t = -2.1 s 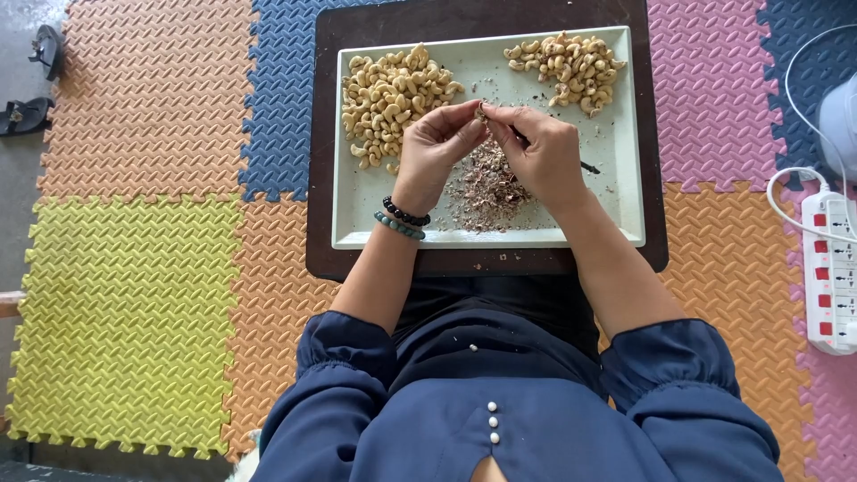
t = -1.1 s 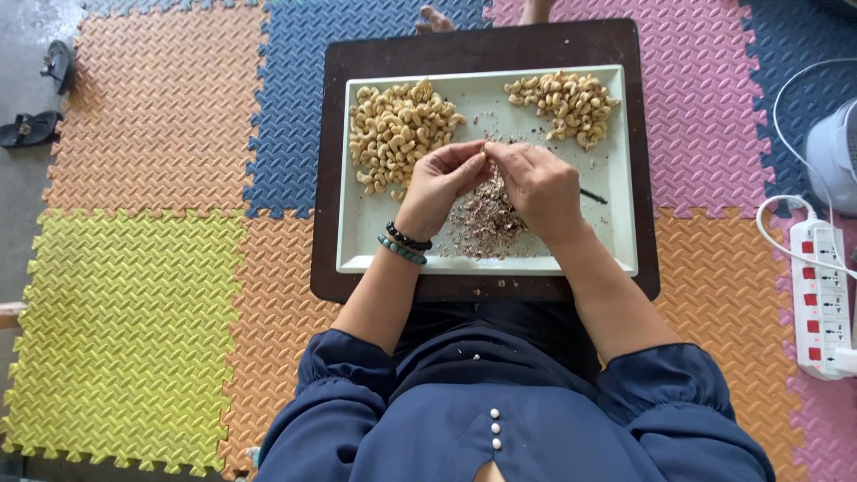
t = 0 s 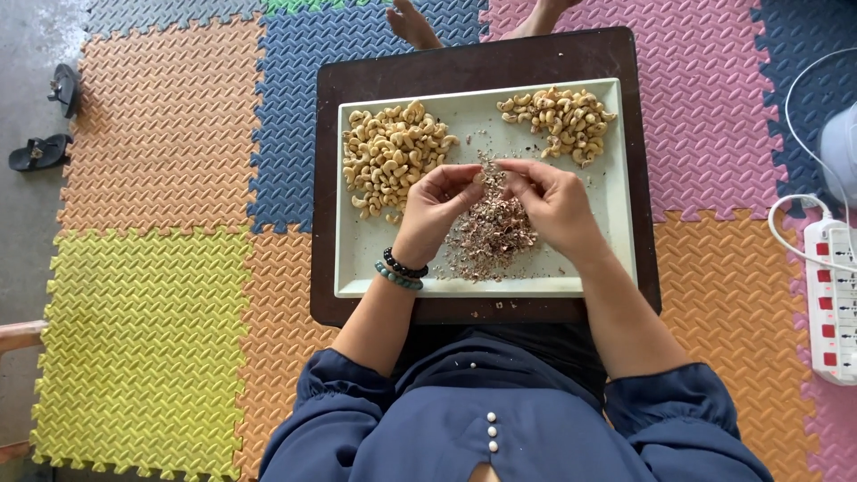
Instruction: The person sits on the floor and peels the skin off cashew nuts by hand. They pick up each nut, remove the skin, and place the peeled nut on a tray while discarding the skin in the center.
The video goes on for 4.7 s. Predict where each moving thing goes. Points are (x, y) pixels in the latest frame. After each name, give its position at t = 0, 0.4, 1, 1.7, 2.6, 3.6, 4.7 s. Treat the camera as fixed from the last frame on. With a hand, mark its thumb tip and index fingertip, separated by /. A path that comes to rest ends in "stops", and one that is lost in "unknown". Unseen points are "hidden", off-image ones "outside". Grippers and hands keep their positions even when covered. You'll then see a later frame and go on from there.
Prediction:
small black-handled peeling knife: (534, 186) (580, 157) (550, 147) (484, 181) (497, 202) (497, 200) (506, 198)
cashew nut: (481, 174) (470, 181) (449, 168) hidden hidden hidden hidden
cashew nut: hidden hidden hidden (441, 172) (446, 172) (449, 171) (458, 177)
left hand: (484, 189)/(477, 167) (469, 188)/(458, 162) (452, 177)/(439, 157) (436, 173)/(448, 155) (450, 182)/(443, 156) (450, 181)/(446, 154) (452, 182)/(456, 162)
right hand: (509, 183)/(495, 171) (544, 168)/(538, 124) (512, 142)/(500, 116) (441, 182)/(437, 147) (451, 183)/(443, 167) (455, 179)/(448, 166) (464, 176)/(459, 175)

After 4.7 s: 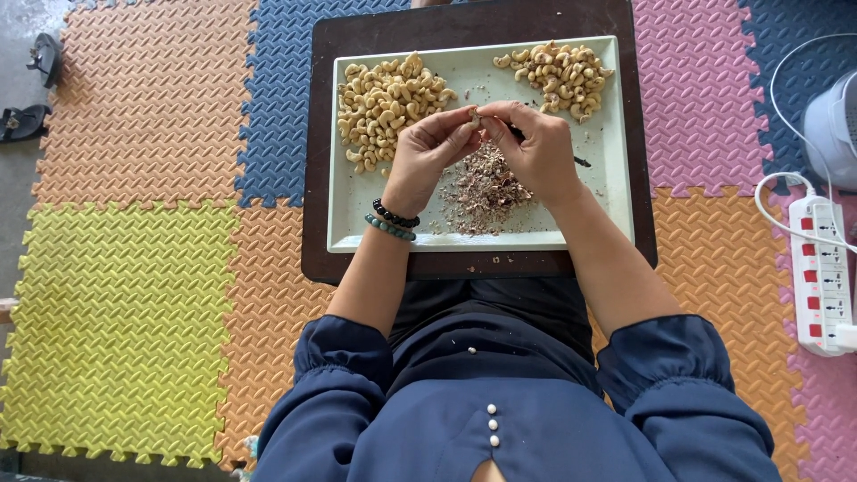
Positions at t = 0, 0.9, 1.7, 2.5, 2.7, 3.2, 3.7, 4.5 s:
cashew nut: (475, 119) (471, 114) (467, 118) (474, 125) (475, 122) (475, 127) (463, 131) (462, 131)
left hand: (469, 126)/(472, 108) (471, 127)/(467, 100) (471, 131)/(465, 106) (475, 132)/(471, 119) (474, 129)/(472, 114) (477, 135)/(475, 122) (467, 138)/(446, 91) (470, 139)/(455, 99)

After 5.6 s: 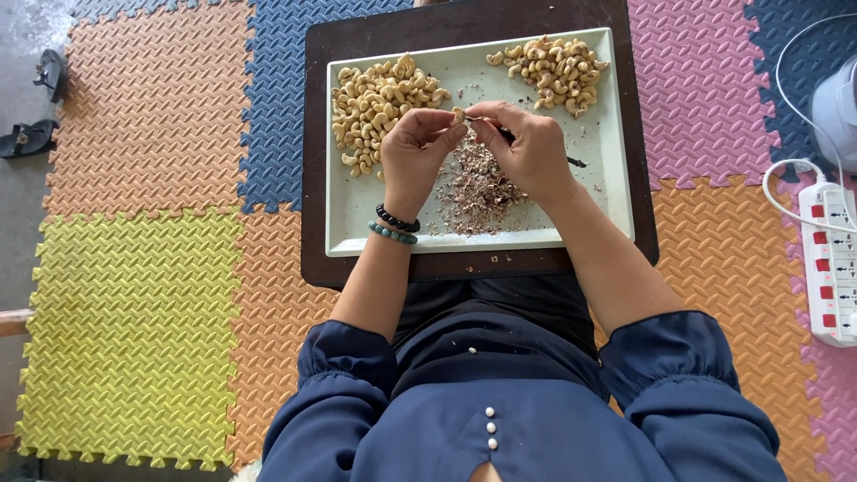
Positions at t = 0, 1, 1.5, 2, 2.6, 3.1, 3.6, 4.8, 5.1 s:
left hand: (465, 127)/(449, 115) (467, 124)/(459, 103) (466, 126)/(457, 104) (461, 124)/(455, 97) (453, 120)/(454, 104) stops

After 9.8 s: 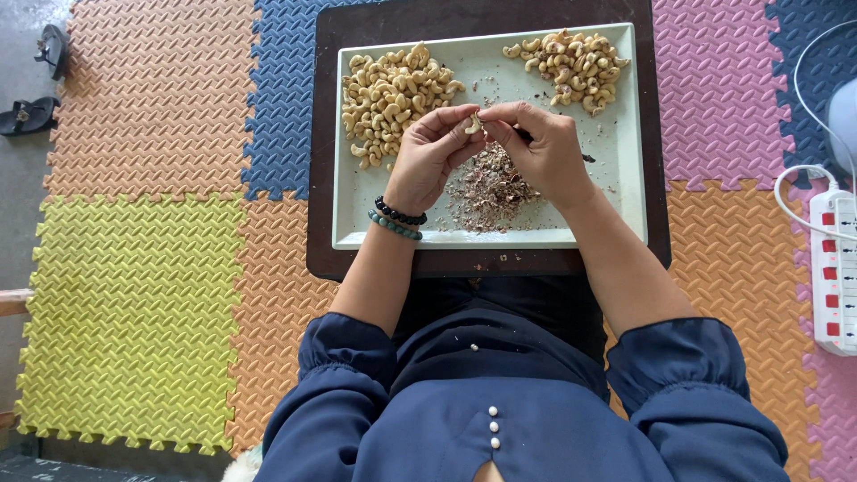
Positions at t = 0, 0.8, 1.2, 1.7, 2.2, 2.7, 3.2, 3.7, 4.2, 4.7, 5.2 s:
small black-handled peeling knife: (529, 137) (530, 130) (528, 134) (531, 126) (528, 130) (528, 128) (527, 128) (534, 130) (638, 59) (648, 89) (524, 136)
cashew nut: (473, 125) (468, 120) (470, 118) (470, 100) (478, 106) (481, 106) (476, 104) (476, 112) hidden hidden hidden
left hand: (469, 121)/(473, 109) (465, 121)/(460, 94) (466, 115)/(462, 95) (460, 107)/(464, 94) (480, 119)/(471, 102) (482, 118)/(473, 97) (477, 118)/(473, 94) (484, 121)/(474, 101) (431, 102)/(409, 66) (473, 125)/(473, 116) (475, 117)/(471, 96)
right hand: (484, 118)/(478, 115) (490, 123)/(485, 98) (483, 116)/(474, 111) (490, 111)/(484, 97) (485, 116)/(482, 97) (486, 112)/(480, 93) (488, 116)/(482, 90) (488, 111)/(478, 98) (613, 49)/(634, 9) (599, 56)/(603, 17) (478, 128)/(478, 86)

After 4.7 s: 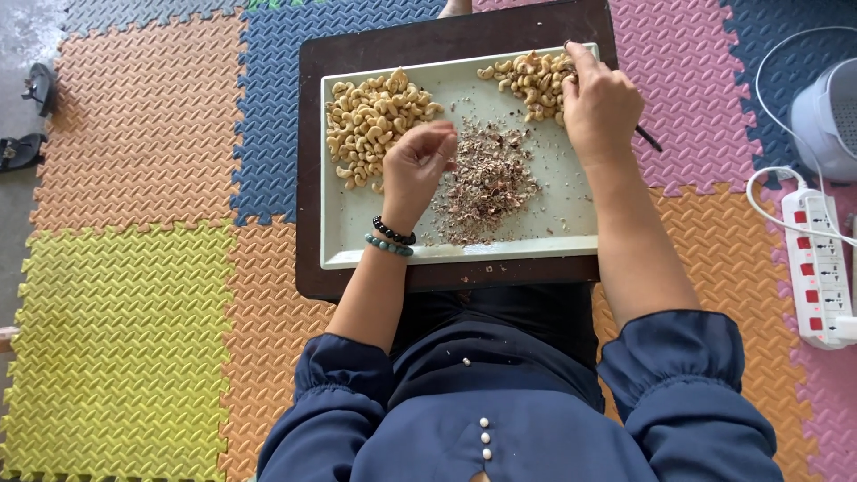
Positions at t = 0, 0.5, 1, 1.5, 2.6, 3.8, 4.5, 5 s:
small black-handled peeling knife: (616, 106) (503, 153) (500, 150) (502, 152) (519, 156) (516, 155) (502, 156) (504, 159)
left hand: (454, 144)/(454, 136) (455, 137)/(452, 118) (450, 137)/(447, 115) (457, 142)/(453, 113) (456, 145)/(461, 129) (457, 139)/(461, 122) (445, 132)/(451, 124) (446, 134)/(451, 130)
right hand: (569, 77)/(569, 42) (460, 147)/(457, 109) (467, 141)/(461, 115) (464, 138)/(458, 120) (474, 137)/(464, 129) (472, 135)/(466, 130) (461, 143)/(454, 129) (457, 151)/(452, 135)

